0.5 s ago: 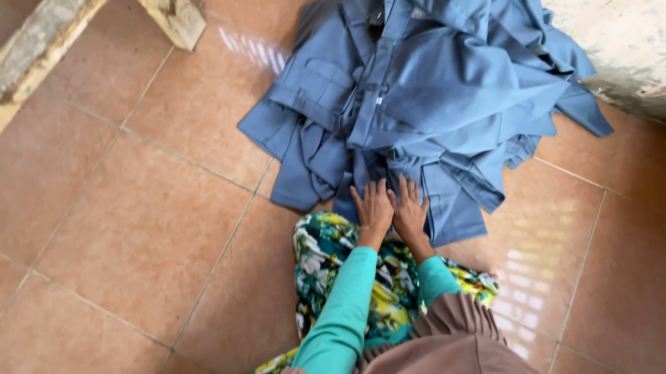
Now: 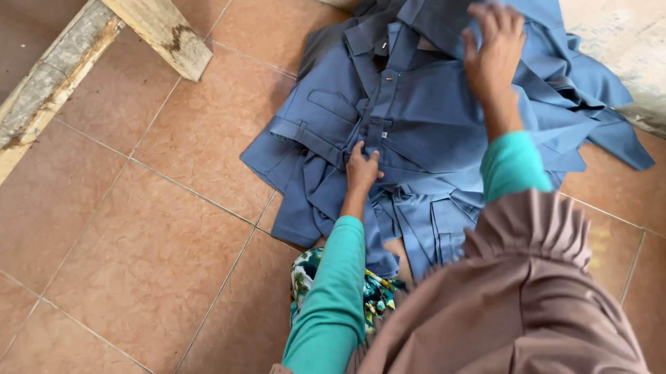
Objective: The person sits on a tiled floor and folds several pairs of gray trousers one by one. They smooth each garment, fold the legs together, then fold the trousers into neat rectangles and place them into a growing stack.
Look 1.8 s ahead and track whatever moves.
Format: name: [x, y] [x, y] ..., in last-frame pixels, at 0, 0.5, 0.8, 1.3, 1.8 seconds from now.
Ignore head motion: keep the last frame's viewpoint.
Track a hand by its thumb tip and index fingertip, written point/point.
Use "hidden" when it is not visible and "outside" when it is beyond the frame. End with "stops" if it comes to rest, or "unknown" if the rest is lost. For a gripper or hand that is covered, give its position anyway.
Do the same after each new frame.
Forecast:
blue-gray trousers: [458, 116] [447, 123] [462, 135] [434, 187] [352, 209]
left hand: [376, 150]/[363, 140] [368, 123]/[363, 118] [321, 138]/[319, 131] [300, 189]/[297, 197] [182, 261]/[200, 270]
right hand: [467, 33]/[475, 16] [441, 41]/[416, 37] [372, 162]/[381, 151] [320, 230]/[313, 222] [278, 264]/[272, 254]

